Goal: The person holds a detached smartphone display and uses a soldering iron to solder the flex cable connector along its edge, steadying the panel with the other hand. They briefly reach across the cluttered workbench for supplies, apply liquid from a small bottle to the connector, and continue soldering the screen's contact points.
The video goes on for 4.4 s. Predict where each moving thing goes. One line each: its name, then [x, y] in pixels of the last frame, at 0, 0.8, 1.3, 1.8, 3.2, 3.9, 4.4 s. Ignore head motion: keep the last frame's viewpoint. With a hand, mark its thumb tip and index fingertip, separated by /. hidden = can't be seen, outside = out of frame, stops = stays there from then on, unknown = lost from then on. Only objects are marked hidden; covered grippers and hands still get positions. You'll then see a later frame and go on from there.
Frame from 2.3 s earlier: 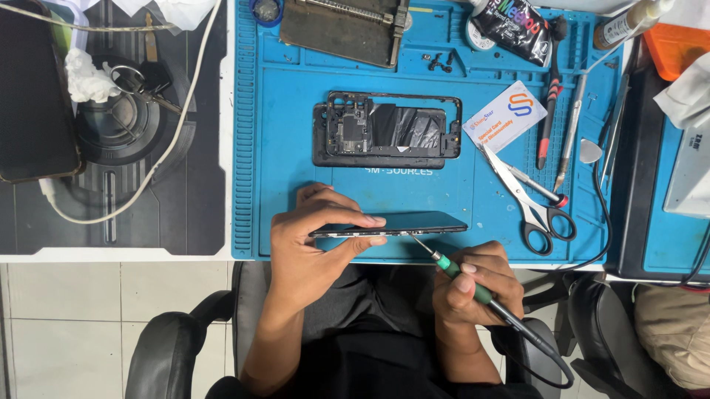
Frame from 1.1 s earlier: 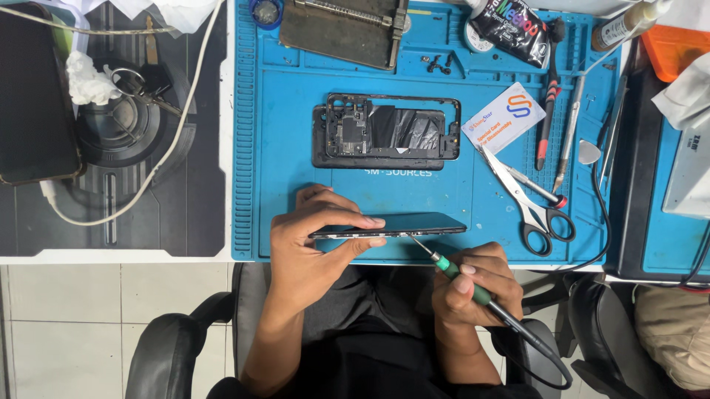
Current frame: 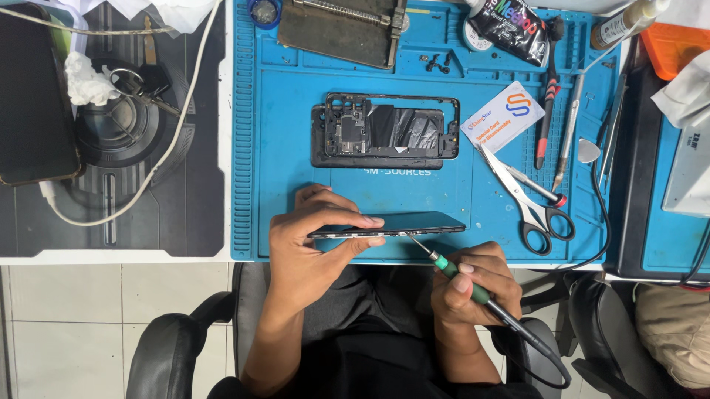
black smartphone display panel: [387, 228] [387, 228] [387, 228] [386, 226] [435, 208] [447, 216] [444, 226]
green-handled soldering iron: [480, 295] [481, 295] [482, 295] [504, 299] [566, 288] [533, 266] [523, 240]
left hand: [379, 239]/[369, 224] [380, 239]/[368, 224] [379, 239]/[369, 224] [379, 236]/[369, 221] [402, 212]/[426, 192] [418, 244]/[377, 173] [420, 231]/[416, 220]
right hand: [462, 273]/[475, 268] [466, 276]/[475, 270] [466, 275]/[475, 269] [498, 286]/[495, 272] [501, 270]/[577, 258] [456, 229]/[520, 222] [475, 242]/[511, 215]

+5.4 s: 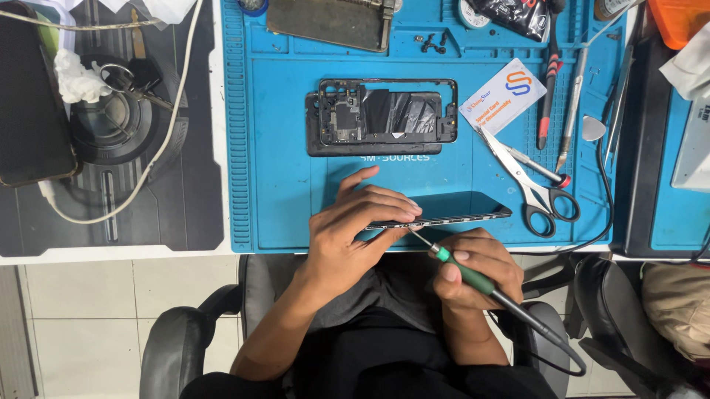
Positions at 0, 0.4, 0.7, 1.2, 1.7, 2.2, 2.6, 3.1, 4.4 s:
green-handled soldering iron: [484, 286] [482, 286] [482, 285] [484, 287] [484, 286] [481, 286] [480, 289] [474, 293] [468, 295]
right hand: [444, 262]/[464, 251] [442, 263]/[463, 253] [443, 262]/[462, 251] [445, 266]/[462, 252] [446, 262]/[463, 251] [445, 262]/[461, 251] [446, 262]/[463, 252] [438, 264]/[461, 253] [432, 270]/[457, 255]

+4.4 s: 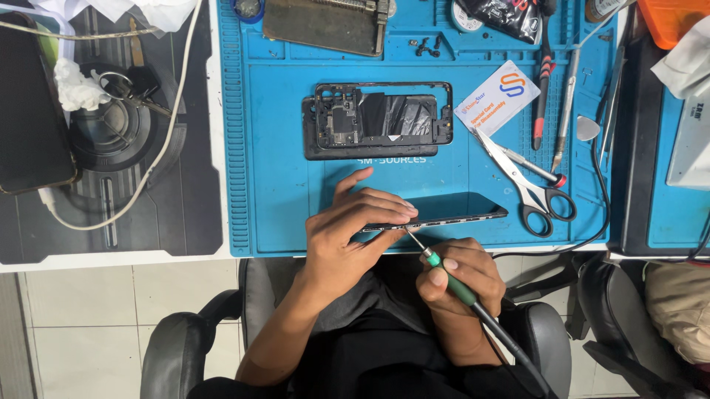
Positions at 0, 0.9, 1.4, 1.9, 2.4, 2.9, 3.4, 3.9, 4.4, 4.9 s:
right hand: [430, 272]/[455, 257] [429, 274]/[455, 260] [439, 262]/[458, 254] stops

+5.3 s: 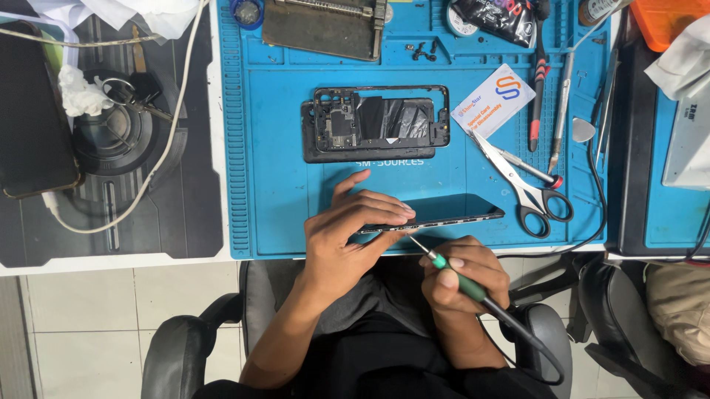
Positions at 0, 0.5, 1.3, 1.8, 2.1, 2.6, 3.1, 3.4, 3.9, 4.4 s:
black smartphone display panel: [432, 216] [410, 221] [392, 190] stops
green-handled soldering iron: [477, 293] [496, 300] [461, 289] [462, 290] [465, 291] [465, 291] [465, 291] [468, 288] stops
left hand: [410, 229]/[401, 221] [408, 232]/[393, 223] [398, 209]/[389, 205] [399, 212]/[390, 208] stops
right hand: [445, 269]/[462, 260] [461, 280]/[487, 263] [419, 260]/[445, 252] [422, 261]/[444, 251] [426, 261]/[447, 251] stops

